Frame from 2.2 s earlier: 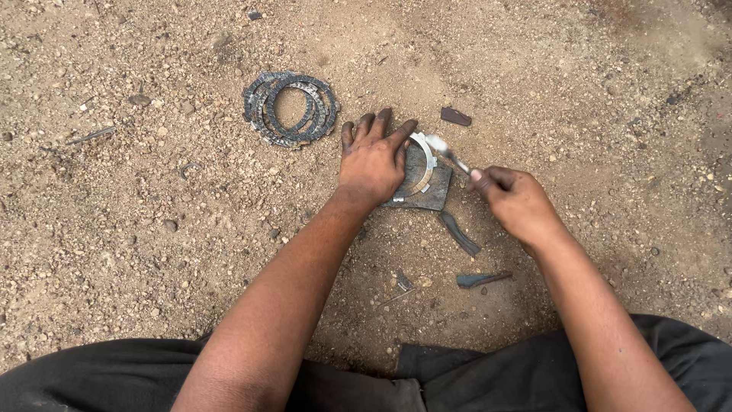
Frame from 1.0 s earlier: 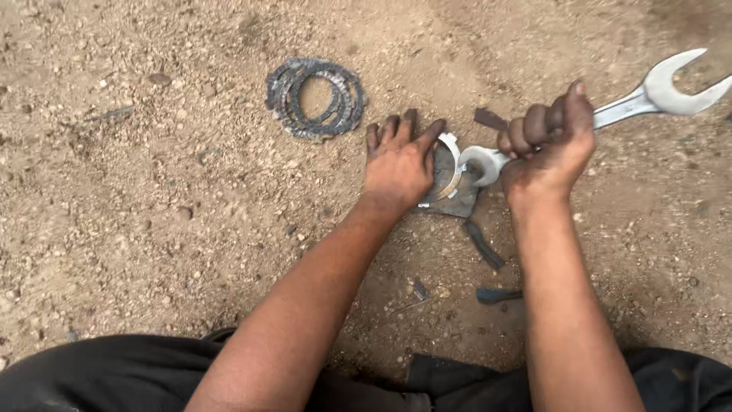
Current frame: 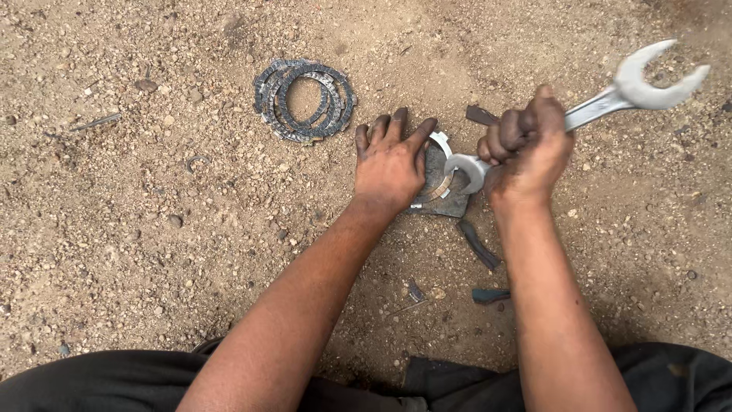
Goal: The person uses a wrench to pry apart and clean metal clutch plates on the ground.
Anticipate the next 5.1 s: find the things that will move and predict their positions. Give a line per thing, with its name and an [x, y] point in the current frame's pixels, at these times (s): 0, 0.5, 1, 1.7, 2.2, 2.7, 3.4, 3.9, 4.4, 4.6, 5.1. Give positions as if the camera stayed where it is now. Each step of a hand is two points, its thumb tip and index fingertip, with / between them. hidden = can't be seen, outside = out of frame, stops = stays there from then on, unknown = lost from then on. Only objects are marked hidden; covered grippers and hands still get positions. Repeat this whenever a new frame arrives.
large double open-ended wrench: [574, 119] [569, 125] [578, 131] [554, 137] [595, 134] [585, 140] [544, 153] [579, 148] [584, 145] [525, 151] [531, 150]
right hand: [546, 91]/[537, 137] [549, 96]/[538, 130] [565, 105]/[549, 135] [542, 105]/[530, 139] [596, 96]/[567, 142] [566, 108]/[540, 149] [547, 118]/[523, 157] [559, 120]/[535, 157] [556, 106]/[533, 151] [514, 117]/[500, 155] [518, 119]/[509, 150]

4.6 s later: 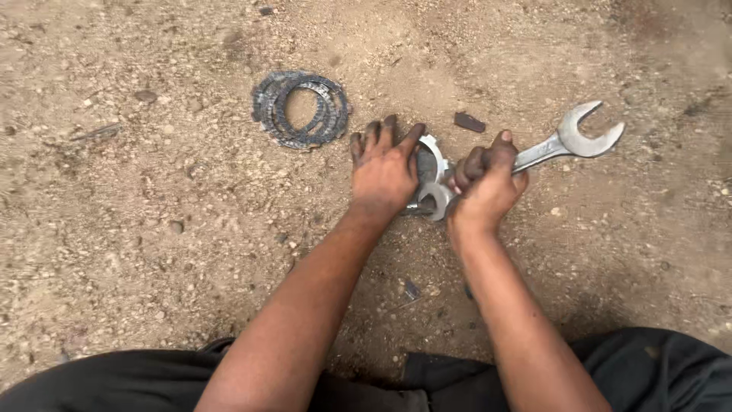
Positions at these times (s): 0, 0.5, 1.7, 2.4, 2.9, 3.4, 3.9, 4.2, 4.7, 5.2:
large double open-ended wrench: [522, 161] [529, 160] [553, 135] [553, 137] [570, 113] [584, 126] [610, 150] [614, 151] [612, 154] [541, 138]
shiny tabbed clutch plate: [417, 172] [423, 172] [421, 174] [419, 171] [424, 169] [422, 168] [411, 179] [407, 176] [404, 174] [399, 182]
left hand: [415, 152]/[421, 126] [417, 157]/[426, 122] [416, 155]/[427, 124] [415, 152]/[426, 126] [421, 151]/[429, 121] [418, 144]/[432, 109] [425, 145]/[421, 142] [426, 147]/[412, 143] [428, 141]/[413, 141] [404, 148]/[402, 147]
right hand: [510, 130]/[498, 165] [514, 131]/[506, 160] [542, 108]/[529, 141] [541, 107]/[530, 135] [547, 99]/[532, 131] [575, 103]/[558, 127] [614, 126]/[601, 145] [620, 127]/[605, 146] [618, 129]/[604, 149] [556, 142]/[556, 145]

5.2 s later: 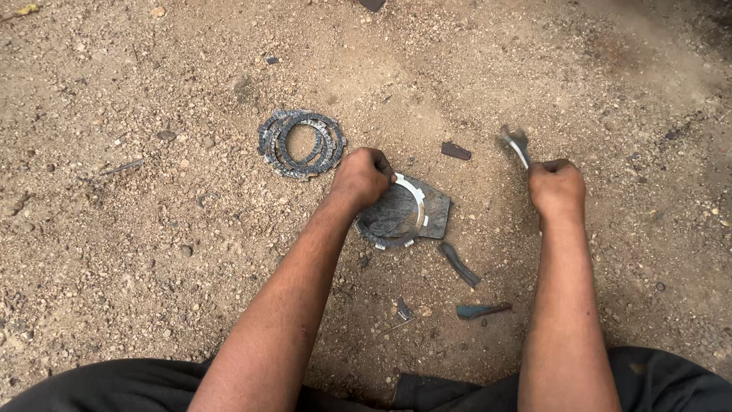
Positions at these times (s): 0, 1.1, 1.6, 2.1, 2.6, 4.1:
large double open-ended wrench: [527, 166] [527, 195] stops
shiny tabbed clutch plate: [390, 211] [395, 244] [390, 226] stops
dark folded sandpaper strip: [460, 264] [457, 275] [434, 219] [426, 224] [420, 234] [421, 238]
left hand: [393, 179]/[392, 178] [407, 297]/[420, 207] [400, 271]/[399, 179] [403, 260]/[401, 177] stops
right hand: [536, 168]/[538, 171] [450, 298]/[471, 271] [439, 225]/[432, 212] [449, 238]/[420, 211] [448, 257]/[418, 222] [443, 247]/[421, 227]

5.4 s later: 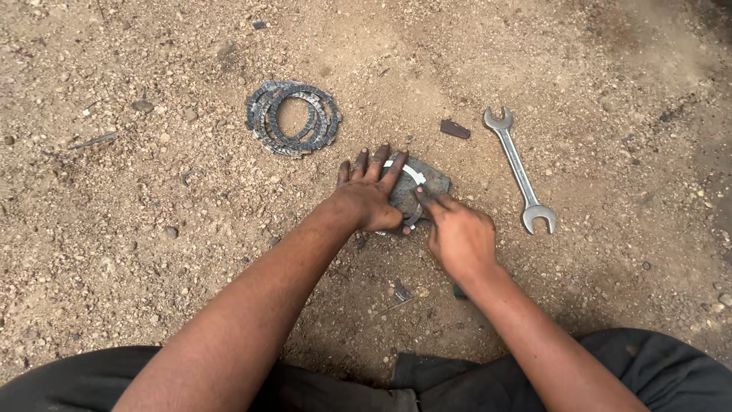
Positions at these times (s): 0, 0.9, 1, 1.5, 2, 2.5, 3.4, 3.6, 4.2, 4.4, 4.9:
right hand: [447, 221]/[420, 193] [444, 218]/[426, 190] [435, 208]/[423, 188] [444, 213]/[429, 192] [440, 222]/[419, 197] [434, 210]/[417, 186] [439, 227]/[422, 194] [442, 218]/[424, 194] [442, 226]/[432, 208] [436, 217]/[421, 188] [442, 221]/[423, 191]

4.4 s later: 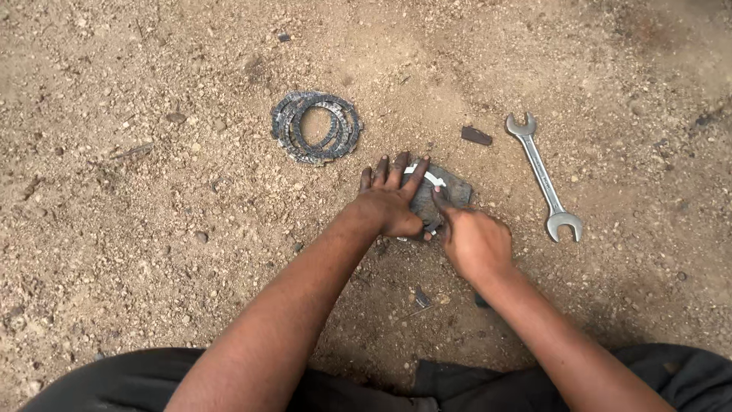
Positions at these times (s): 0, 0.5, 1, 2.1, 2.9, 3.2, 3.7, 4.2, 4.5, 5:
shiny tabbed clutch plate: [414, 201] [409, 201] [412, 203] [411, 202] [408, 203] [411, 204] [410, 204] [411, 202] [410, 201] [418, 220]
dark folded sandpaper strip: [439, 199] [444, 208] [439, 197] [441, 202] [445, 210] [442, 213] [436, 201] [455, 205] [467, 187] [509, 176]
left hand: [427, 240]/[426, 158] [422, 235]/[422, 155] [423, 240]/[425, 159] [430, 235]/[422, 158] [421, 240]/[421, 161] [418, 235]/[423, 161] [422, 241]/[420, 160] [423, 239]/[424, 157] [416, 241]/[434, 159] [419, 197]/[403, 175]
right hand: [454, 227]/[439, 198] [460, 232]/[440, 201] [456, 223]/[438, 193] [447, 225]/[440, 195] [451, 233]/[444, 203] [462, 241]/[448, 203] [451, 223]/[432, 199] [466, 225]/[449, 203] [473, 195]/[463, 176] [512, 192]/[518, 168]

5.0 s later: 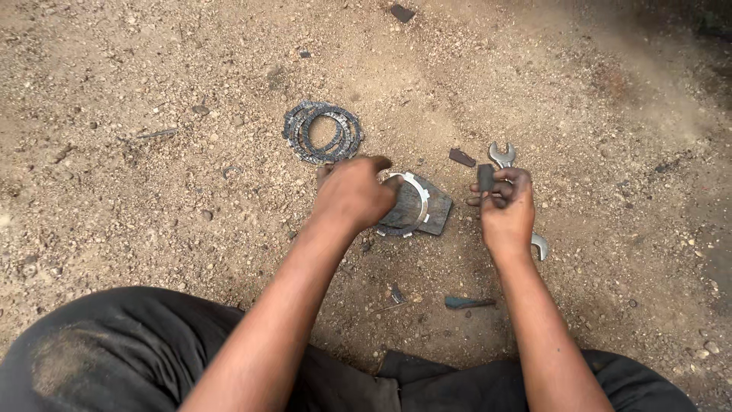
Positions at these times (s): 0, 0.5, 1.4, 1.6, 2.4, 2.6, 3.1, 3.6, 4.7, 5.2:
shiny tabbed clutch plate: [397, 205] [392, 190] [408, 188] [408, 188] [428, 192] [423, 190] [422, 190] [411, 196] stops
dark folded sandpaper strip: [485, 179] [474, 179] hidden hidden [367, 169] [375, 172] [377, 180] [373, 175] [386, 168] [389, 171]
left hand: [399, 183]/[389, 164] [382, 216]/[357, 211] [381, 200]/[386, 185] [375, 191]/[374, 183] [366, 198]/[358, 170] [371, 189]/[369, 179] [392, 185]/[374, 192] [381, 174]/[371, 181] [394, 174]/[380, 170] [400, 181]/[373, 183]
right hand: [486, 193]/[494, 173] [474, 184]/[477, 170] [434, 198]/[418, 184] [440, 217]/[431, 200] [409, 231]/[414, 166] [392, 229]/[422, 160] [394, 218]/[421, 160] [390, 204]/[428, 163] [382, 215]/[427, 166] [380, 217]/[426, 168]

